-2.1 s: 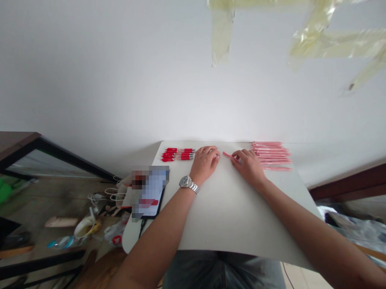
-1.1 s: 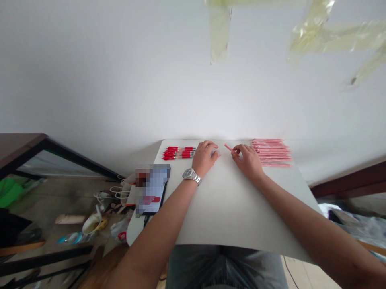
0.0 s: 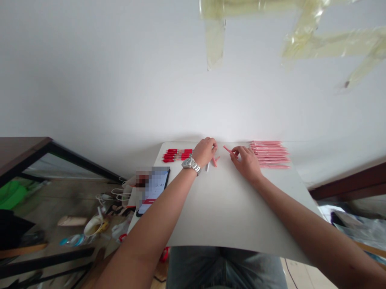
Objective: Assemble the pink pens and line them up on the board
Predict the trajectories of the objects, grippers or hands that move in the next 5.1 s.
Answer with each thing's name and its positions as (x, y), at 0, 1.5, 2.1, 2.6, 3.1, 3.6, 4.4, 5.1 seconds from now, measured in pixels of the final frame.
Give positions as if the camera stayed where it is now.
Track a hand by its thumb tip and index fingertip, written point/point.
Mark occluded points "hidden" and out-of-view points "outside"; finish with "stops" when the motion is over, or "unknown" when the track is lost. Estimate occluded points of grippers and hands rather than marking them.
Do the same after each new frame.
left hand: (215, 148)/(217, 149) (211, 148)/(211, 146) (214, 149)/(210, 148) (215, 150)/(212, 150) (218, 152)/(216, 152) (217, 152)/(218, 152) (221, 159)/(219, 158) (220, 156)/(219, 158)

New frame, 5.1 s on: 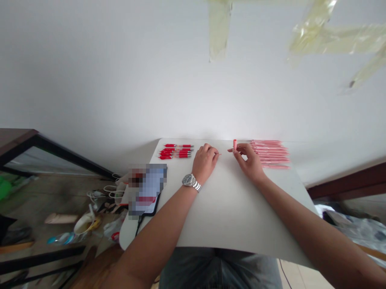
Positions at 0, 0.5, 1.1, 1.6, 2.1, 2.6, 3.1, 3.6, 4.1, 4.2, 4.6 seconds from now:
pink pen barrel: (235, 145) (232, 148) (227, 149) stops
small pink pen plunger: (219, 154) (211, 146) (209, 144) (208, 144) (214, 147) (216, 147) (217, 148) hidden hidden hidden hidden
left hand: (219, 155)/(218, 156) (211, 147)/(211, 146) (210, 144)/(211, 144) (210, 144)/(209, 140) (213, 145)/(210, 146) (215, 146)/(212, 147) (218, 149)/(216, 151) (218, 149)/(218, 150) stops
right hand: (234, 152)/(234, 149) (233, 153)/(233, 150) (231, 155)/(229, 152) stops

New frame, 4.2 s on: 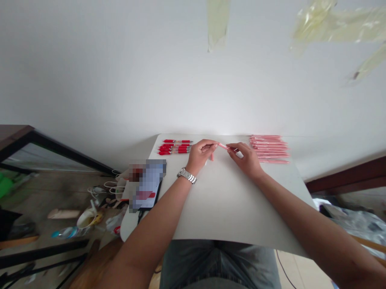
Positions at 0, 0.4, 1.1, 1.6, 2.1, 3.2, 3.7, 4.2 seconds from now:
pink pen barrel: (224, 146) (225, 146) (227, 147) (234, 143) (233, 144) (234, 144) (229, 144) (224, 150)
right hand: (229, 151)/(227, 147) (230, 151)/(227, 148) (228, 152)/(230, 149) (232, 148)/(234, 146) (231, 149)/(233, 146) (232, 150)/(236, 140) (231, 150)/(234, 144) (229, 154)/(226, 150)

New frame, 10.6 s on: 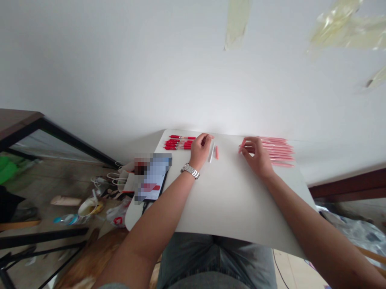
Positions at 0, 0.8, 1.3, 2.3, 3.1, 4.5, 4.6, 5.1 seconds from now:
white pen refill: (211, 153) (211, 153) (211, 153) (211, 153) (211, 153) (213, 148) (212, 147) (212, 140)
left hand: (211, 135)/(213, 140) (211, 135)/(213, 140) (211, 135)/(213, 140) (211, 136)/(214, 140) (211, 136)/(214, 140) (210, 150)/(208, 152) (210, 150)/(208, 152) (210, 146)/(209, 147)

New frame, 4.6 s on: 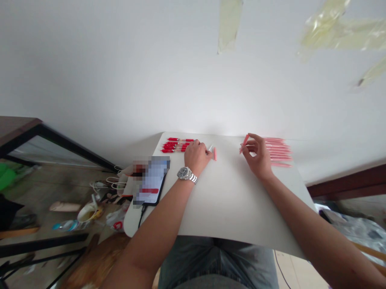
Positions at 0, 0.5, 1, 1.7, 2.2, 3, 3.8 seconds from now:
pink pen barrel: (244, 143) (243, 144) (236, 146) (230, 149) stops
white pen refill: (210, 149) (210, 142) (209, 141) (213, 141) (215, 141) (217, 142) (219, 144)
left hand: (208, 151)/(207, 154) (208, 148)/(207, 149) (210, 141)/(209, 142) (213, 139)/(210, 141) (214, 140)/(211, 141) (220, 145)/(218, 146) (224, 149)/(223, 148)
right hand: (243, 148)/(249, 136) (241, 149)/(247, 136) (236, 152)/(240, 142) (234, 156)/(232, 150) (233, 157)/(231, 151) stops

